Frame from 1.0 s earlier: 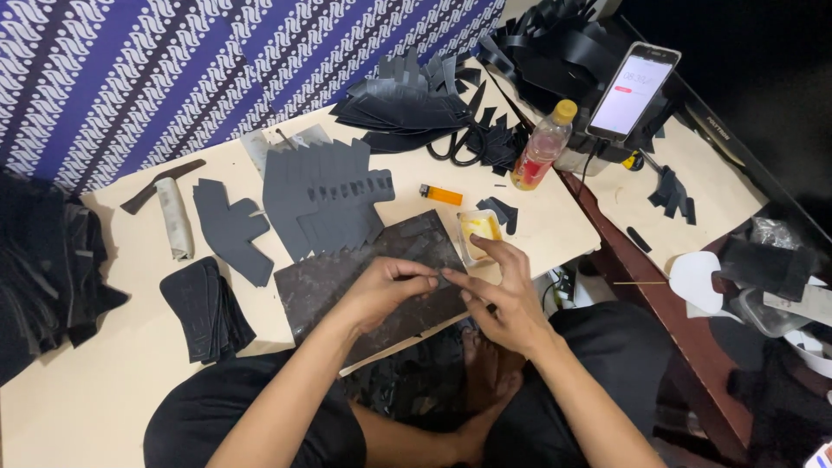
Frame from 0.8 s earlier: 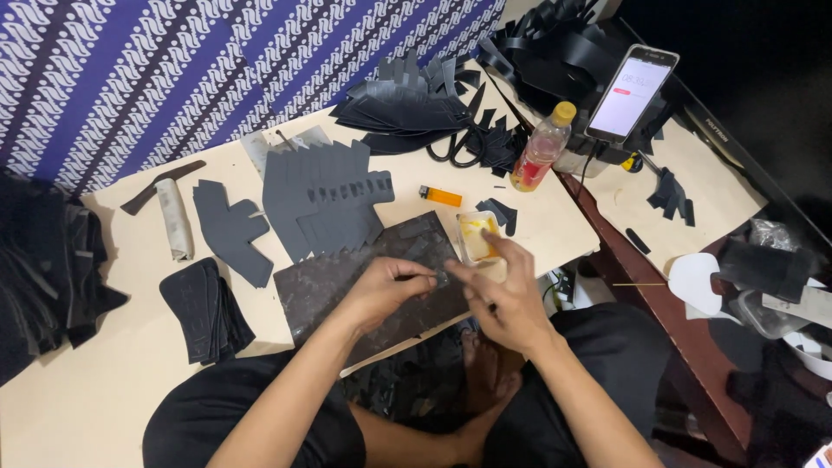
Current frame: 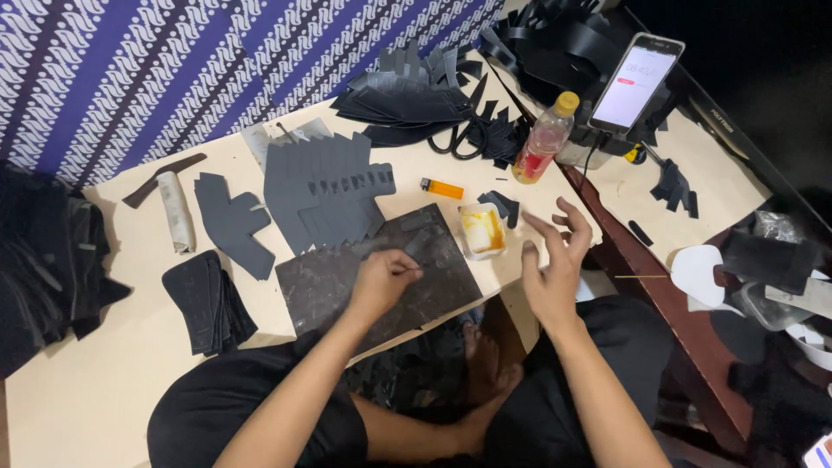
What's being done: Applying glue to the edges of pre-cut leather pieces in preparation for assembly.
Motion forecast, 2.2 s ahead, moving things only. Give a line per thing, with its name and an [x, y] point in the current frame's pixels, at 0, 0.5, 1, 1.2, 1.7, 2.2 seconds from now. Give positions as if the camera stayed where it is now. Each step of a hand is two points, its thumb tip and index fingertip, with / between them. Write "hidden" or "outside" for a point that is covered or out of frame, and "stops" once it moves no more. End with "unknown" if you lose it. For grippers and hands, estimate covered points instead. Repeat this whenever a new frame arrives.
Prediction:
small black leather strip: [420, 264] [418, 255] [416, 226] stops
small black leather strip: [506, 205] [506, 205] [516, 204] [529, 210] [467, 247] [415, 252]
left hand: [419, 278]/[417, 271] [424, 274]/[418, 273] [402, 249]/[405, 246] [407, 244]/[407, 243] [426, 266]/[431, 260] [412, 257]/[418, 255]
right hand: [532, 242]/[521, 215] [530, 225]/[541, 188] [519, 216]/[526, 189] [526, 212]/[533, 187] [465, 256]/[477, 221] [478, 250]/[484, 238]

